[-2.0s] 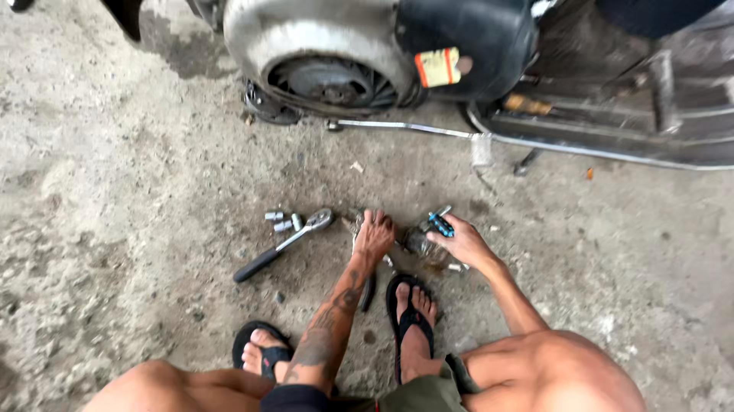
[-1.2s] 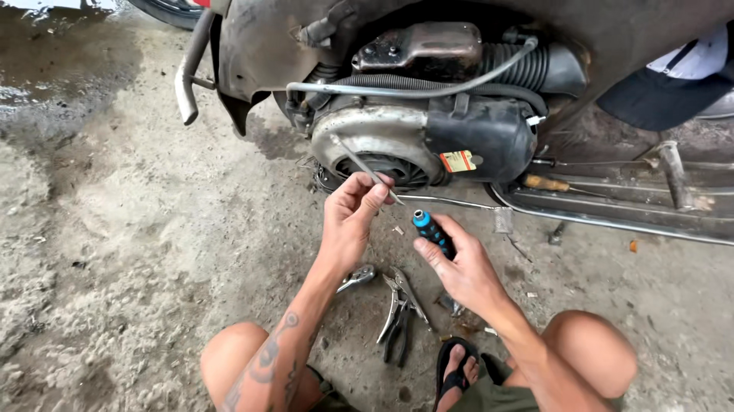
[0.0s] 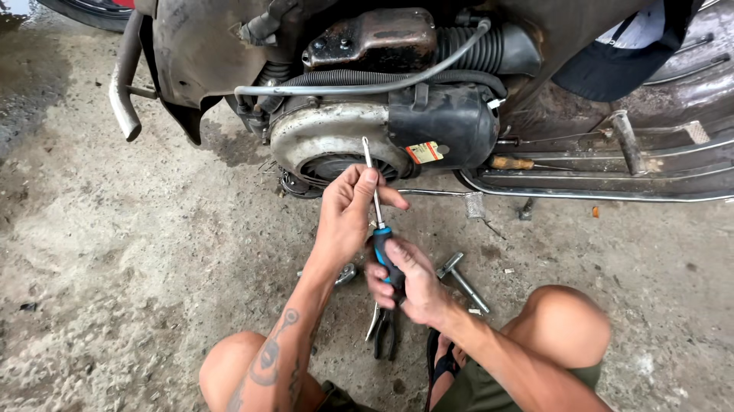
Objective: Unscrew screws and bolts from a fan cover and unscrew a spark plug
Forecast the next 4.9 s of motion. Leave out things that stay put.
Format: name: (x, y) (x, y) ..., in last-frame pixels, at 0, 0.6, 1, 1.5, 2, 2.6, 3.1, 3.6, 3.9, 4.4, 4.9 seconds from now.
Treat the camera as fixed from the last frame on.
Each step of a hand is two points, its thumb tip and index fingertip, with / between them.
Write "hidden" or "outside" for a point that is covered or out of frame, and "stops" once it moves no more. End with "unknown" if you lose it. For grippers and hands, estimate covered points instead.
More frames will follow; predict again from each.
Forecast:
blue and black screwdriver: (385, 248) (398, 228) (400, 228) (398, 229) (398, 228) (397, 227) (377, 227) (383, 227) (380, 231) (378, 230) (399, 237)
metal screwdriver shaft: (372, 181) (396, 163) (395, 160) (396, 161) (395, 161) (395, 159) (388, 163) (389, 168) (388, 166) (388, 169) (395, 171)
left hand: (370, 169)/(382, 185) (403, 179)/(416, 184) (403, 173)/(415, 175) (403, 174)/(414, 179) (404, 173)/(415, 178) (403, 170)/(414, 176) (393, 242)/(385, 244) (384, 239)/(385, 253) (358, 221)/(385, 256) (392, 232)/(391, 249) (407, 236)/(418, 255)
right hand: (388, 238)/(369, 249) (400, 207)/(382, 229) (400, 206)/(387, 230) (401, 203)/(388, 228) (401, 205)/(387, 230) (401, 203)/(387, 227) (381, 193)/(364, 220) (375, 198)/(391, 227) (376, 205)/(376, 214) (367, 213)/(375, 224) (385, 200)/(374, 213)

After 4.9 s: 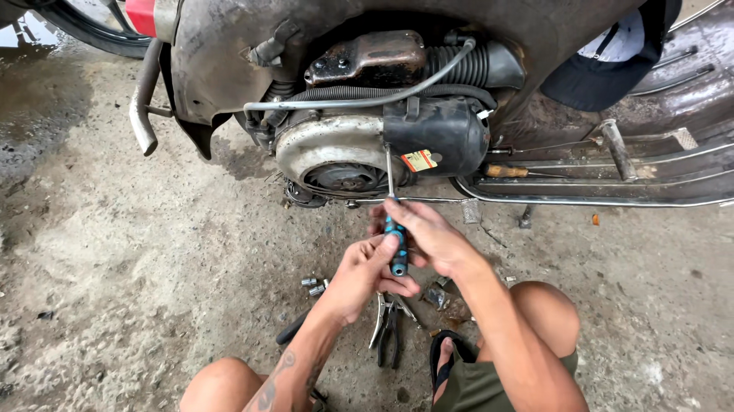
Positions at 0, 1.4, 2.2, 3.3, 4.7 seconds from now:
blue and black screwdriver: (395, 235) (376, 227) (385, 232) stops
left hand: (401, 233)/(413, 252) (392, 235)/(386, 258) (403, 248)/(403, 258) (403, 239)/(398, 252) (394, 241)/(399, 247)
right hand: (381, 200)/(371, 214) (378, 220)/(371, 220) (375, 213)/(372, 214) (372, 218)/(373, 222) (378, 212)/(373, 214)

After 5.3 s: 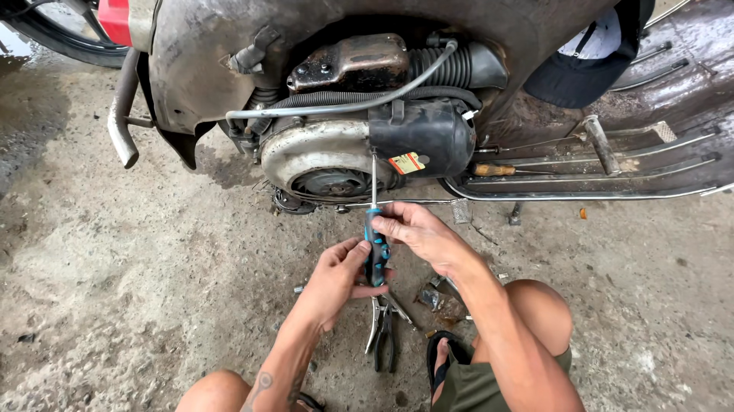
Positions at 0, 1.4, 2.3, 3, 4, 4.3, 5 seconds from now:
blue and black screwdriver: (376, 240) (375, 243) (358, 241) (362, 244) (358, 249) (379, 253) (387, 272)
metal screwdriver shaft: (374, 181) (375, 181) (367, 185) (368, 195) (361, 190) (382, 194) (386, 239)
small screw: hidden hidden hidden hidden (393, 227) (412, 237) (413, 260)
left hand: (370, 244)/(384, 247) (385, 242)/(377, 236) (351, 224)/(359, 236) (360, 225)/(372, 237) (397, 225)/(391, 228) (413, 233)/(406, 239) (409, 262)/(406, 262)
right hand: (367, 220)/(367, 219) (363, 212)/(368, 224) (381, 166)/(372, 176) (364, 159)/(373, 170) (382, 237)/(411, 225) (412, 249)/(425, 234) (411, 263)/(413, 253)

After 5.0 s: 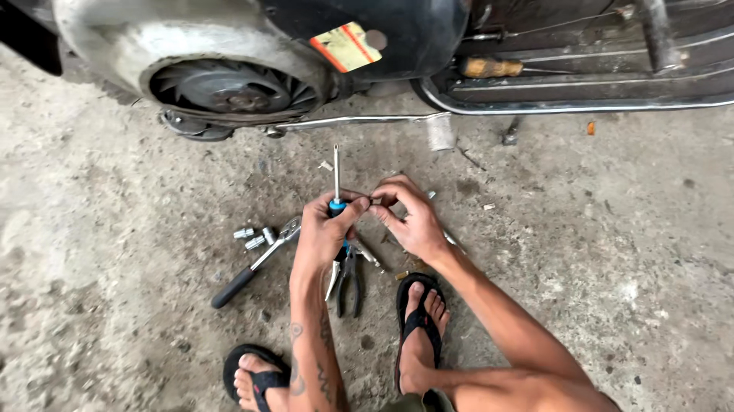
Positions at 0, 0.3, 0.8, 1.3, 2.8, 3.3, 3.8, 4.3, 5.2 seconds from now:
blue and black screwdriver: (338, 217) (324, 245) (432, 289) (494, 240) (368, 263) (388, 259) (384, 266) (392, 253) (411, 275)
metal screwdriver shaft: (336, 173) (312, 193) (446, 242) (509, 189) (364, 186) (376, 218) (375, 240) (383, 231) (387, 249)
metal T-handle socket wrench: (448, 237) (448, 237) (448, 237) (448, 237) (448, 237) (448, 237) (448, 237) (448, 237) (443, 213)
small screw: (373, 201) (372, 196) (436, 229) (518, 146) hidden hidden hidden hidden hidden
left hand: (367, 204)/(365, 203) (368, 200)/(367, 201) (430, 232)/(428, 232) (472, 185)/(468, 193) (352, 176)/(359, 169) (357, 201)/(359, 207) (296, 224)/(299, 221) (302, 232)/(298, 224) (411, 239)/(410, 235)
right hand: (369, 206)/(373, 193) (377, 198)/(375, 190) (438, 236)/(440, 222) (507, 154)/(509, 151) (350, 212)/(336, 225) (355, 262)/(356, 264) (371, 275)/(380, 267) (386, 262)/(398, 251) (420, 225)/(431, 213)

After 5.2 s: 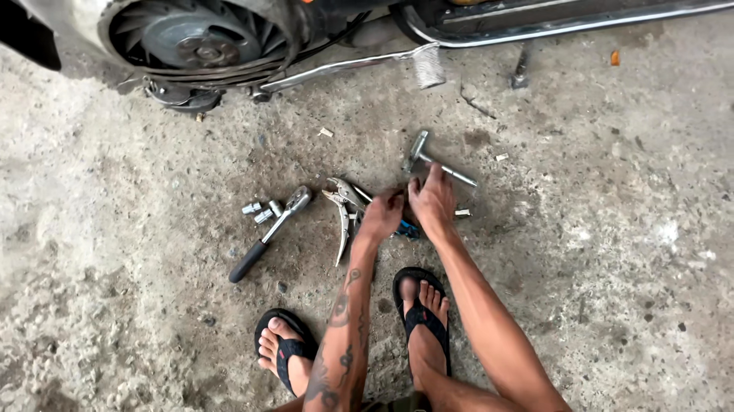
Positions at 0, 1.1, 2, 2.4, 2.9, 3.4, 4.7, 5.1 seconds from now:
metal T-handle socket wrench: (440, 167) (317, 134) (316, 122) (310, 111) (327, 120) (315, 114) (393, 156) (388, 153)
left hand: (409, 197)/(409, 195) (310, 107)/(304, 94) (315, 95)/(299, 76) (312, 126)/(303, 115) (335, 167)/(341, 161) (315, 135)/(306, 129) (298, 77)/(302, 59) (293, 111)/(301, 97)
right hand: (416, 182)/(427, 168) (308, 175)/(319, 174) (314, 149)/(328, 146) (310, 172)/(304, 159) (348, 170)/(343, 99) (298, 140)/(297, 118) (391, 195)/(401, 155) (381, 212)/(381, 200)

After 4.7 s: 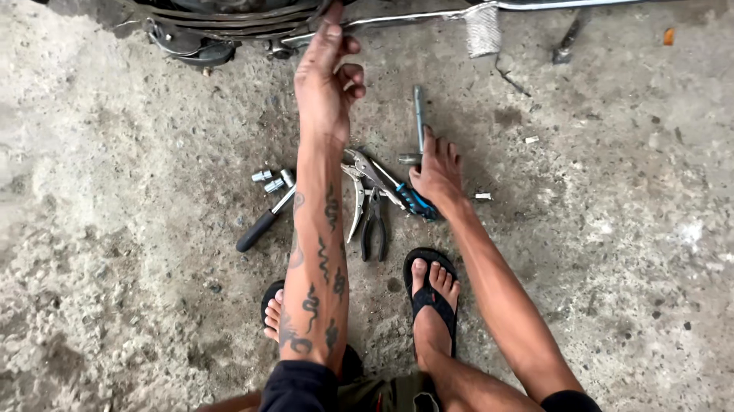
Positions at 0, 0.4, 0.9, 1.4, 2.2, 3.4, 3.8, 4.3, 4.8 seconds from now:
blue and black screwdriver: (414, 200) (414, 200) (414, 200) (399, 190) (396, 202) stops
ratchet wrench with black grip: (270, 215) (270, 215) (270, 215) (270, 213) (326, 225) (390, 230) (385, 242) (390, 239) (403, 234)
chrome socket: (262, 176) (262, 176) (262, 176) (262, 176) (262, 176) (262, 176) (262, 176) (251, 166) (362, 157)
left hand: (335, 28)/(337, 6) (325, 69)/(332, 53) (291, 184)/(287, 180) (295, 197)/(293, 190) (317, 196)/(308, 199) (259, 202)/(271, 188) (280, 188)/(273, 185) (254, 167)/(254, 164) (353, 160)/(366, 134)
right hand: (413, 170)/(428, 127) (403, 188)/(404, 175) (360, 238)/(373, 233) (389, 209)/(399, 204) (410, 170)/(416, 164) (372, 197)/(365, 213) (361, 206)/(358, 227) (373, 206)/(367, 226) (416, 207)/(396, 223)

